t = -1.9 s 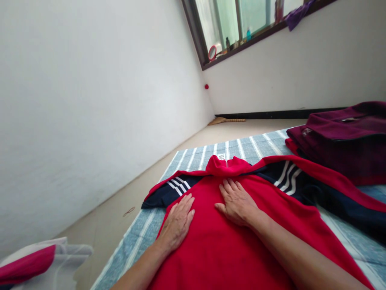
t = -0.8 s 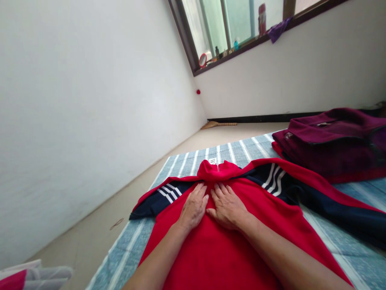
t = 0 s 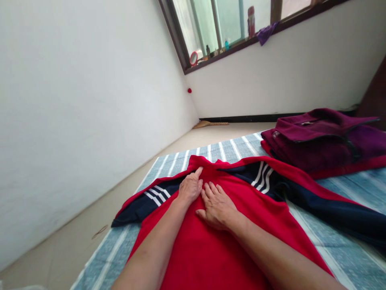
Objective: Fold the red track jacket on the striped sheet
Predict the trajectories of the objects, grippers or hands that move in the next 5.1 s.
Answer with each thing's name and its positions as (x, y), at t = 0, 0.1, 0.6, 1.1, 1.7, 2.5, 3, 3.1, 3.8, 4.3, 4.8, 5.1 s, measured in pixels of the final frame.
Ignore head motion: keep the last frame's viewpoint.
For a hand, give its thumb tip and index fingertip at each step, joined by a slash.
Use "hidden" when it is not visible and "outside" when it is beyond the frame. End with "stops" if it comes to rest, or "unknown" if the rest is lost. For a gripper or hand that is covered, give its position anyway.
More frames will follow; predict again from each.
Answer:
red track jacket with navy striped sleeves: (202, 227) (202, 227) (203, 228) (207, 229) (207, 229) (209, 226) (213, 223) (213, 223) (214, 222) (217, 221) stops
left hand: (200, 181)/(202, 169) (201, 179)/(203, 168) (211, 179)/(215, 174) (212, 178)/(217, 176) (207, 177)/(213, 179) (210, 184)/(213, 177) (214, 184)/(213, 175) (215, 184)/(213, 175) (215, 185)/(213, 176) (216, 185)/(216, 177) (216, 186)/(218, 181) (216, 186)/(219, 183)
right hand: (194, 210)/(201, 190) (194, 210)/(201, 190) (195, 210)/(200, 188) (198, 211)/(199, 189) (199, 212)/(204, 187) (215, 194)/(205, 196) (220, 188)/(211, 188) (218, 183)/(212, 181) (215, 181)/(213, 178) (230, 171)/(230, 171) unknown

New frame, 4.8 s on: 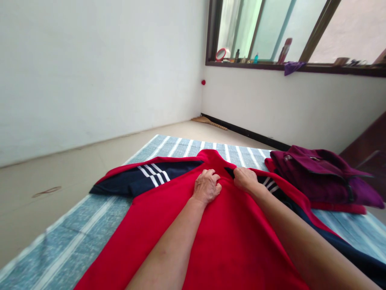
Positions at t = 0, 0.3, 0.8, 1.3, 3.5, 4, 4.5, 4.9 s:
left hand: (218, 184)/(220, 181) (218, 184)/(221, 182) (219, 186)/(221, 183) (219, 184)/(218, 184) (221, 187)/(219, 188) stops

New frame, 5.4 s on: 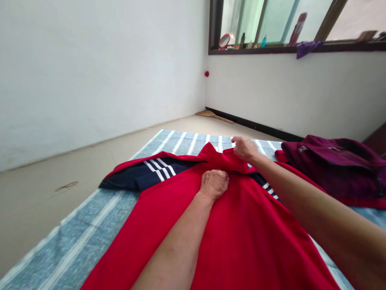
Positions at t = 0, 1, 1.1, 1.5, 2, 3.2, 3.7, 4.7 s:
left hand: (228, 178)/(226, 181) (229, 178)/(226, 181) (229, 178)/(227, 180) (227, 177)/(229, 176) (226, 177)/(229, 178) (226, 177)/(230, 175) (226, 171)/(229, 172) (214, 166)/(216, 163)
right hand: (238, 149)/(231, 143) (242, 147)/(239, 145) (243, 146)/(240, 143) (226, 159)/(222, 160) (226, 167)/(219, 162) (226, 169)/(218, 167) (225, 165)/(216, 169) (216, 173)/(215, 166)

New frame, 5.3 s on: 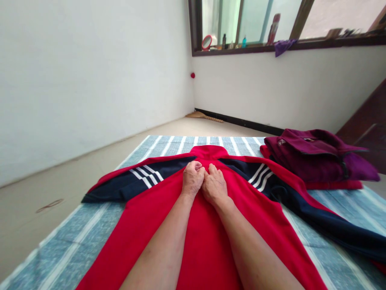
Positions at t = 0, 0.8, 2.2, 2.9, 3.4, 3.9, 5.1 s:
left hand: (203, 169)/(203, 166) (192, 166)/(192, 166) (163, 204)/(163, 190) (172, 191)/(168, 179) stops

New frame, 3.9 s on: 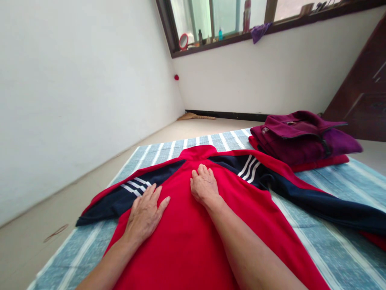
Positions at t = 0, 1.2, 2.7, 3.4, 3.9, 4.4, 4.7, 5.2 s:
left hand: (165, 199)/(161, 188) (166, 199)/(161, 188) (147, 199)/(143, 190) (146, 199)/(140, 190) (144, 201)/(140, 192) (144, 283)/(151, 245) outside/(149, 257) (188, 205)/(185, 189)

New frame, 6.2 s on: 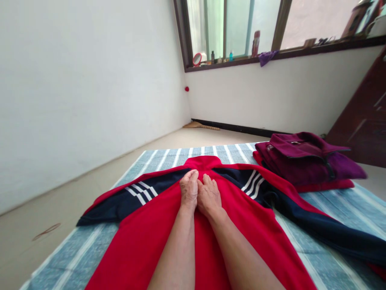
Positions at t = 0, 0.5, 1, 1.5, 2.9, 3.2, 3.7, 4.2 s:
left hand: (198, 172)/(198, 169) (197, 173)/(200, 173) (200, 180)/(204, 173) (208, 187)/(209, 176) (213, 186)/(217, 175) (220, 185)/(213, 176) (224, 188)/(212, 176) (224, 188)/(213, 176)
right hand: (198, 188)/(197, 179) (201, 184)/(199, 175) (206, 182)/(203, 171) (208, 176)/(206, 171) (209, 175)/(205, 177) (237, 167)/(233, 166) (252, 164)/(248, 164) (226, 183)/(223, 178)

